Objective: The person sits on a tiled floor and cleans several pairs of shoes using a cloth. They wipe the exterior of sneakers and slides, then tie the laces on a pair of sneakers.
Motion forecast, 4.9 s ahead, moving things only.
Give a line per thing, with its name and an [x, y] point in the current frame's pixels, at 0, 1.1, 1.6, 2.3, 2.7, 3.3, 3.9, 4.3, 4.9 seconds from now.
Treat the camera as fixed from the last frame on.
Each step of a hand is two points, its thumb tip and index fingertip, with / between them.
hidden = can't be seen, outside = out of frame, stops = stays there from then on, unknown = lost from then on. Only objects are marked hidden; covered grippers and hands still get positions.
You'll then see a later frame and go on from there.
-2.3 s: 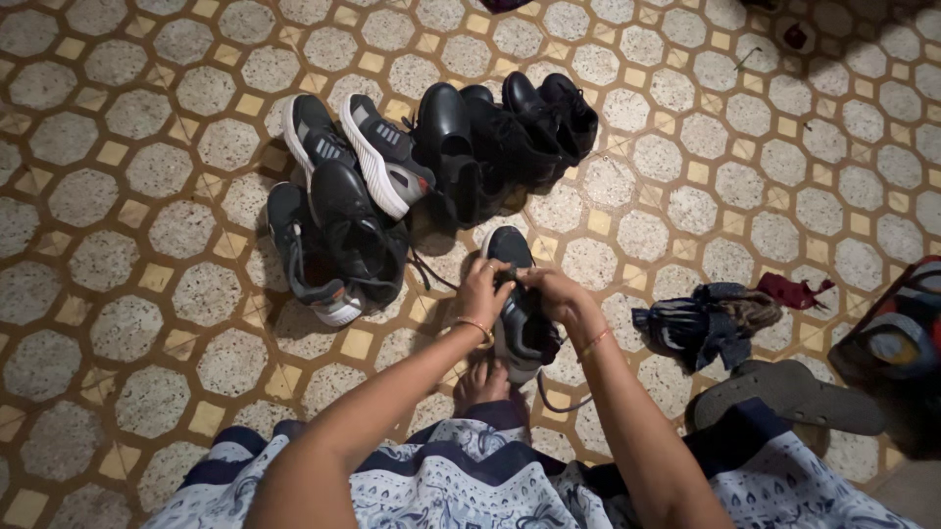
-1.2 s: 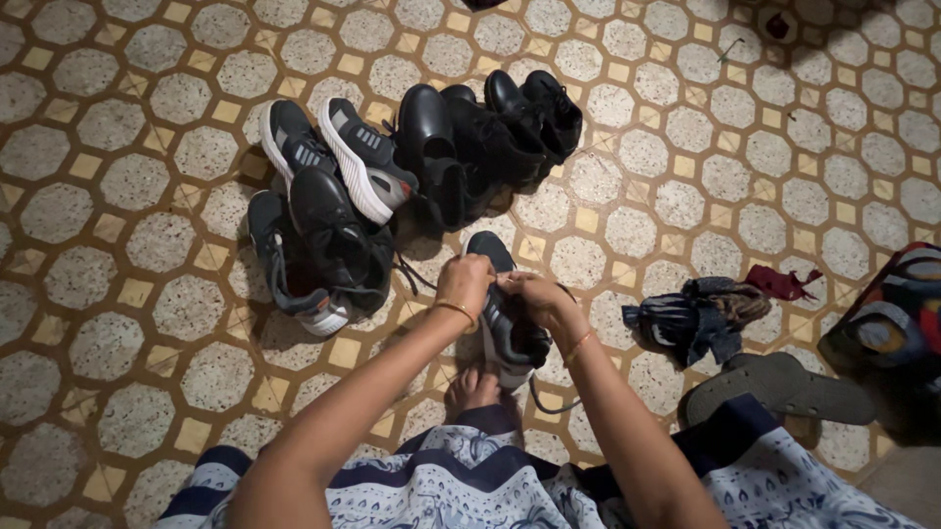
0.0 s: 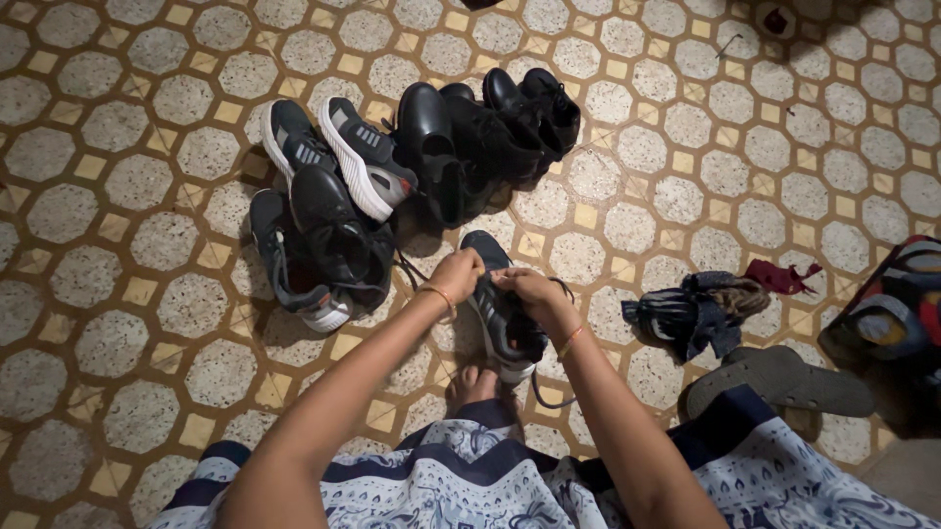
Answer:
left hand: [480, 268]/[478, 266] [491, 280]/[488, 261] [478, 237]/[469, 244] [498, 249]/[490, 254] [496, 235]/[491, 259] [489, 270]/[477, 264] [490, 274]/[477, 287] [481, 266]/[478, 270] [474, 266]/[474, 264]
right hand: [495, 281]/[489, 279] [503, 270]/[499, 273] [506, 262]/[500, 266] [508, 253]/[499, 247] [501, 247]/[498, 251] [513, 268]/[509, 274] [510, 267]/[503, 273] [503, 264]/[507, 263] [498, 266]/[501, 261]

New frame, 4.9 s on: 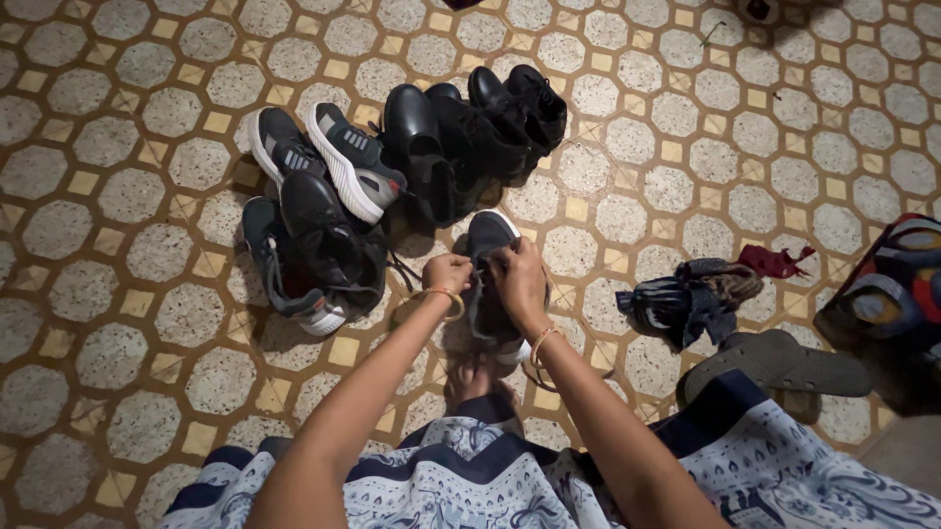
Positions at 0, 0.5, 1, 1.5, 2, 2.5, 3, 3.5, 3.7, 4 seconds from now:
dark sneaker with white sole: [496, 288] [494, 288] [494, 289] [503, 294] [515, 289] [517, 286] [516, 287] [502, 291] stops
left hand: [469, 263]/[470, 261] [469, 264]/[469, 263] [471, 265]/[471, 262] [489, 275]/[489, 267] [509, 294]/[516, 277] [514, 295]/[519, 276] [513, 294]/[518, 277] [500, 283]/[488, 271] [505, 297]/[491, 272] [484, 272]/[484, 268]
right hand: [491, 261]/[494, 255] [489, 266]/[488, 258] [487, 261]/[491, 257] [496, 258]/[503, 263] [516, 258]/[510, 257] [520, 256]/[515, 251] [522, 262]/[515, 251] [545, 234]/[548, 236] [642, 202]/[648, 203] [520, 275]/[530, 263]

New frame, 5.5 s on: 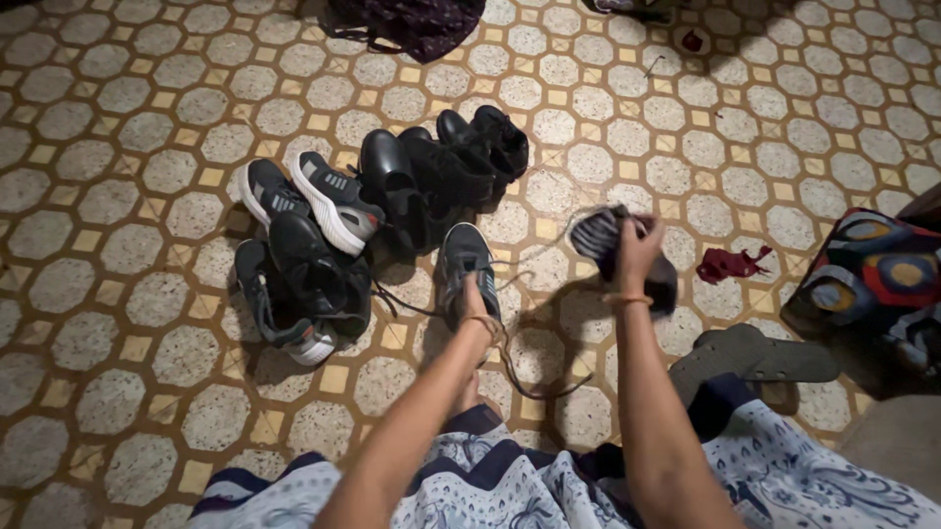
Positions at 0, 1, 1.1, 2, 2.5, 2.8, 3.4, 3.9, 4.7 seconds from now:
dark sneaker with white sole: [468, 279] [557, 244] [545, 240] [311, 125] [61, 172] [208, 290] [212, 303] stops
dark blue striped cloth: [620, 253] [612, 248] [592, 257] [616, 251] [572, 253] [556, 264] [547, 277] stops
black Puma slide: [716, 357] [716, 357] [716, 357] [716, 357] [716, 357] [716, 357] [716, 357] [716, 357] [528, 200]
black Puma slide: [787, 360] [787, 360] [787, 360] [787, 360] [787, 360] [787, 360] [787, 360] [781, 348] [628, 246]
left hand: [467, 265]/[467, 277] [550, 294]/[556, 257] [544, 280]/[551, 246] [299, 159]/[298, 151] [16, 191]/[26, 168] [176, 284]/[189, 261] [296, 141]/[306, 135] [618, 299]/[615, 275] [512, 208]/[527, 203]
right hand: [625, 220]/[634, 215] [627, 201]/[631, 209] [608, 213]/[610, 218] [632, 223]/[655, 233] [579, 225]/[600, 225] [554, 244]/[575, 240] [611, 239]/[632, 237] [795, 385]/[784, 318] [643, 240]/[624, 261]

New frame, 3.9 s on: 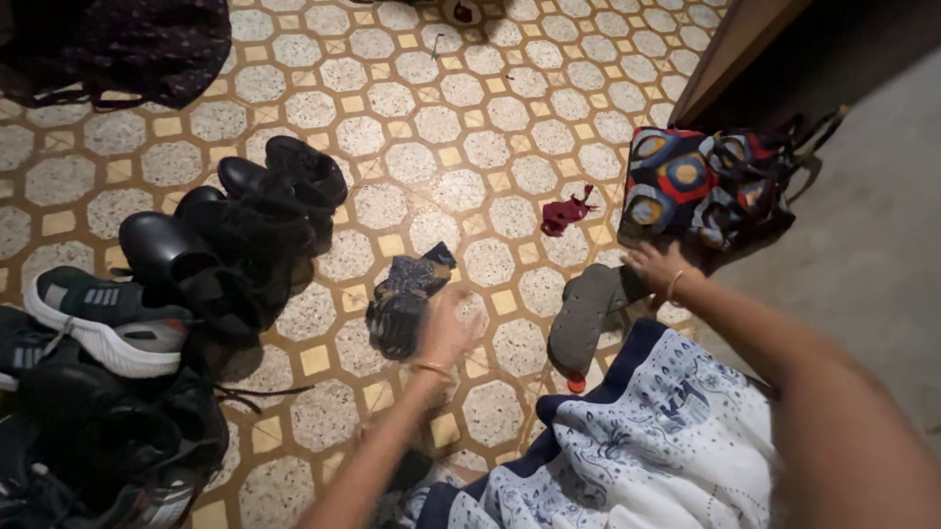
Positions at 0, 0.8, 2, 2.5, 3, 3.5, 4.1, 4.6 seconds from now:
dark blue striped cloth: [406, 300] [406, 300] [465, 209] [375, 346] [377, 321] [422, 224] [474, 229] [522, 295]
black Puma slide: [582, 319] [345, 251] [377, 342] [411, 344] [413, 342] [417, 330] [460, 296] [497, 305]
black Puma slide: [629, 284] [467, 252] [398, 225] stops
left hand: [475, 309]/[465, 286] [322, 272]/[340, 257] [319, 306]/[311, 331] [323, 306]/[352, 323] [337, 302]/[353, 323] [391, 262]/[391, 279] [420, 249]/[420, 276] [456, 265]/[485, 287]
right hand: [650, 310]/[622, 256] [471, 246]/[467, 269] [461, 187]/[468, 184] [354, 368]/[334, 323] [398, 326]/[382, 295] [428, 217]/[420, 229] [474, 236]/[484, 229] [532, 316]/[527, 283]

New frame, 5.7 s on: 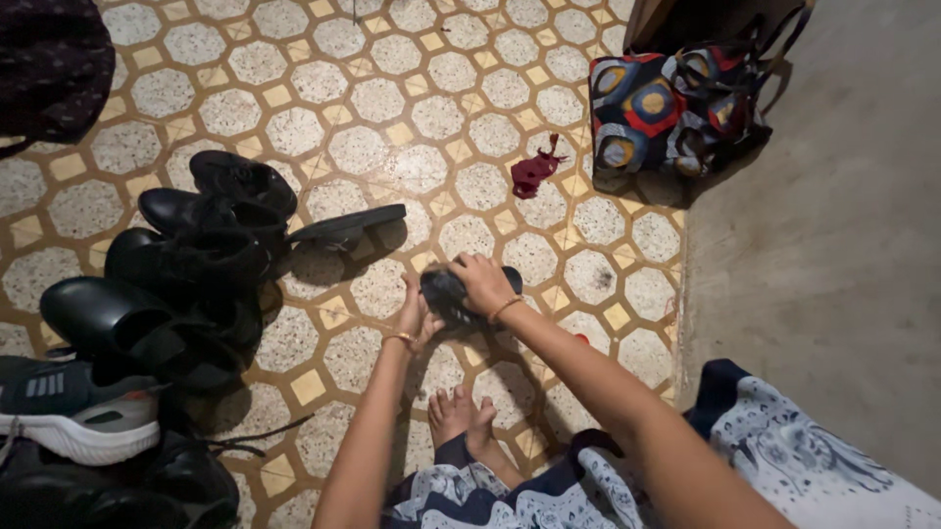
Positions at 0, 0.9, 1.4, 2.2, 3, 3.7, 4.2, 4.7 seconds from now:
dark blue striped cloth: [451, 291] [455, 297] [509, 235] [515, 253] [537, 248] [520, 244] [463, 283] [463, 277]
left hand: [401, 278]/[447, 282] [395, 283]/[448, 279] [417, 282]/[436, 289] [471, 319]/[460, 308] [424, 282]/[447, 283] [436, 294]/[450, 288] [427, 287]/[438, 282] [458, 308]/[454, 301]
right hand: [463, 296]/[447, 268] [464, 312]/[453, 272] [508, 216]/[511, 215] [516, 259]/[511, 230] [529, 254]/[543, 231] [508, 252]/[527, 232] [468, 284]/[469, 256] [464, 281]/[471, 262]

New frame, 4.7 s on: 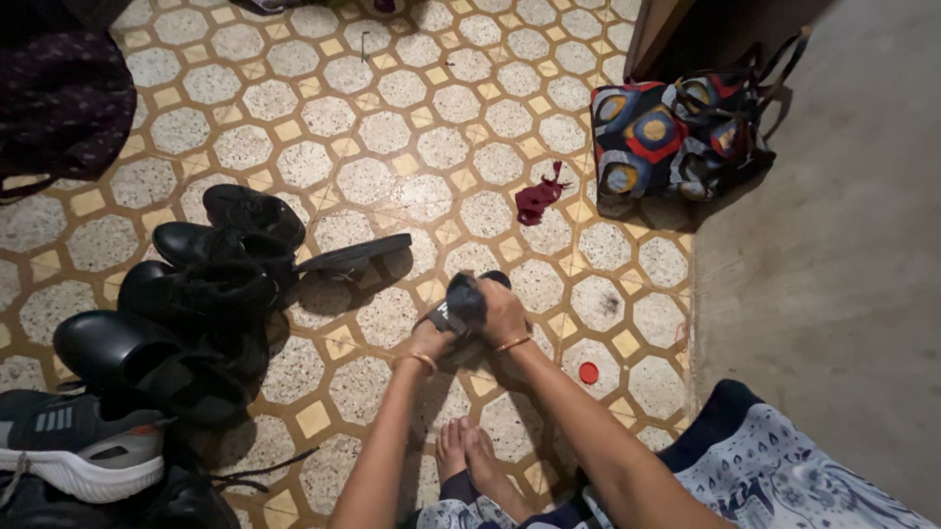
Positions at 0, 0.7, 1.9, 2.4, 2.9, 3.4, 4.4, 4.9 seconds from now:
dark blue striped cloth: [466, 300] [454, 314] [450, 331] [451, 319] [458, 306] [474, 282] [460, 299] [459, 302]
black Puma slide: [463, 309] [452, 282] [448, 279] [448, 278] [449, 281] [446, 278] [424, 276] [425, 277]
left hand: [461, 329]/[457, 322] [431, 300]/[435, 308] [424, 296]/[427, 303] [423, 300]/[427, 303] [430, 300]/[434, 306] [431, 299]/[435, 298] [379, 303]/[418, 295] [380, 304]/[419, 296]
right hand: [467, 303]/[475, 284] [455, 332]/[456, 301] [459, 339]/[447, 323] [456, 321]/[447, 302] [466, 307]/[460, 286] [479, 297]/[488, 264] [472, 316]/[472, 286] [470, 316]/[473, 287]

